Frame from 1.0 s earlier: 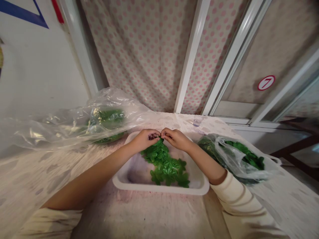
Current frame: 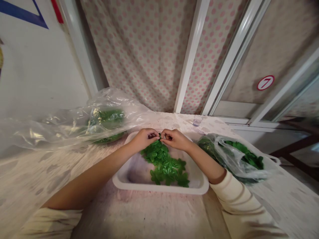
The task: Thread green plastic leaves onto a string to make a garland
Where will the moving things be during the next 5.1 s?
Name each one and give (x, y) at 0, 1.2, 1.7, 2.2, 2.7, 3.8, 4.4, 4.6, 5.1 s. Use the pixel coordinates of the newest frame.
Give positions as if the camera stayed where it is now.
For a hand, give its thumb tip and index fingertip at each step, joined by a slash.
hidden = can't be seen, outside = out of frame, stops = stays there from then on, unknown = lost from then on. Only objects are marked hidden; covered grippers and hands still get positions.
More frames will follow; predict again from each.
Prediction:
small stack of green plastic leaves: (159, 137) (158, 137) (158, 137) (154, 135) (150, 128) (159, 137) (157, 136) (157, 135) (156, 132)
left hand: (160, 138)/(159, 139) (158, 136)/(158, 136) (157, 135)/(157, 136) (155, 130)/(153, 132) (149, 123)/(147, 125) (160, 137)/(160, 138) (157, 131)/(159, 134) (156, 130)/(158, 132) (156, 130)/(157, 129)

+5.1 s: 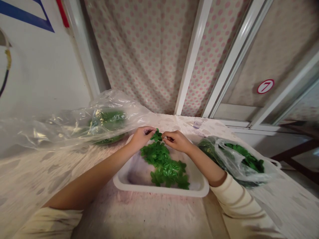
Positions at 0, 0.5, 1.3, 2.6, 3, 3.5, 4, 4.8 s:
small stack of green plastic leaves: (157, 134) (155, 130) (150, 128) (158, 135) (160, 137) (161, 137) (159, 137) (149, 124)
left hand: (157, 131)/(158, 131) (154, 129)/(154, 125) (151, 128)/(150, 124) (158, 137)/(156, 126) (159, 140)/(159, 129) (158, 139)/(162, 136) (158, 136)/(160, 135) (149, 128)/(150, 119)
right hand: (164, 140)/(162, 140) (164, 141)/(161, 141) (165, 143)/(163, 145) (164, 138)/(159, 132) (164, 138)/(161, 135) (165, 138)/(163, 138) (165, 138)/(163, 137) (167, 144)/(166, 146)

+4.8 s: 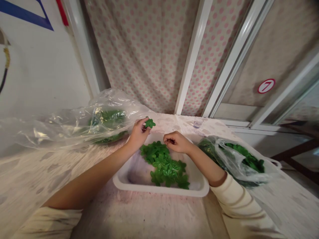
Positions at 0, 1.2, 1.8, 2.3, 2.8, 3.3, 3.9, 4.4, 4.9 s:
small stack of green plastic leaves: (150, 123) (159, 136) (158, 134) (160, 136) (161, 138) stops
left hand: (149, 128)/(150, 119) (157, 136)/(161, 132) (157, 135)/(160, 131) (158, 139)/(161, 134) (159, 140)/(163, 134) (162, 142)/(161, 139) (162, 142)/(161, 141) (160, 139)/(161, 140) (160, 139)/(160, 140)
right hand: (167, 143)/(166, 146) (165, 137)/(160, 128) (166, 137)/(160, 128) (165, 137)/(162, 133) (165, 136)/(163, 136) (162, 138)/(163, 138) (162, 139)/(162, 139) (163, 138)/(163, 139) (164, 141)/(164, 139)

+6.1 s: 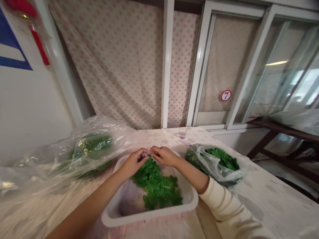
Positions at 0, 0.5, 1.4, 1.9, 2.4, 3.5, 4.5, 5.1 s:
left hand: (149, 157)/(149, 155) (149, 158)/(149, 160) (150, 157)/(147, 163) (149, 158)/(149, 161) (149, 157)/(147, 160) (148, 156)/(149, 154) (149, 158)/(147, 161) (147, 153)/(145, 157)

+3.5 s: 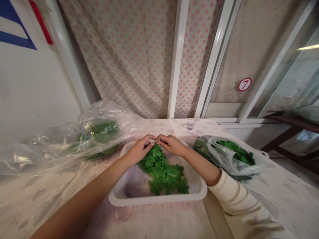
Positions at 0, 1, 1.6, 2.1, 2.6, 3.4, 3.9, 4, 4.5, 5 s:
small stack of green plastic leaves: (156, 144) (156, 146) (154, 143) (155, 145) (156, 145) (152, 148) (149, 141) (149, 139) (155, 142) (155, 143)
single green plastic leaf: hidden hidden hidden hidden hidden (159, 141) (163, 139) (167, 144) (173, 159) (173, 159)
left hand: (154, 143)/(155, 142) (155, 146)/(153, 149) (154, 140)/(151, 144) (154, 143)/(156, 142) (157, 147)/(156, 149) (156, 149)/(155, 151) (153, 142)/(153, 140) (153, 140)/(152, 138) (156, 145)/(157, 139) (156, 147)/(157, 140)
right hand: (157, 143)/(157, 145) (157, 145)/(157, 145) (158, 142)/(157, 144) (158, 142)/(157, 143) (158, 143)/(157, 144) (161, 136)/(161, 137) (168, 134)/(169, 136) (168, 136)/(171, 139) (158, 143)/(160, 146) (158, 144)/(156, 144)

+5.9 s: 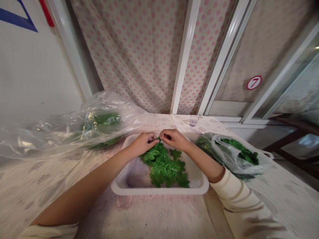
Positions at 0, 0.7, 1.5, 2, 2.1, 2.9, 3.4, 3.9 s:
small stack of green plastic leaves: (159, 139) (155, 136) (151, 130) (152, 129) (152, 129) (155, 137) (155, 142) (156, 139)
left hand: (159, 141)/(155, 144) (156, 133)/(155, 137) (151, 129)/(150, 131) (151, 129)/(150, 130) (151, 130)/(150, 132) (154, 134)/(155, 134) (157, 138)/(158, 139) (160, 139)/(159, 135)
right hand: (161, 138)/(160, 140) (161, 138)/(160, 139) (163, 144)/(161, 145) (161, 143)/(164, 145) (161, 140)/(160, 139) (161, 139)/(161, 141) (158, 150)/(160, 151) (158, 142)/(162, 146)

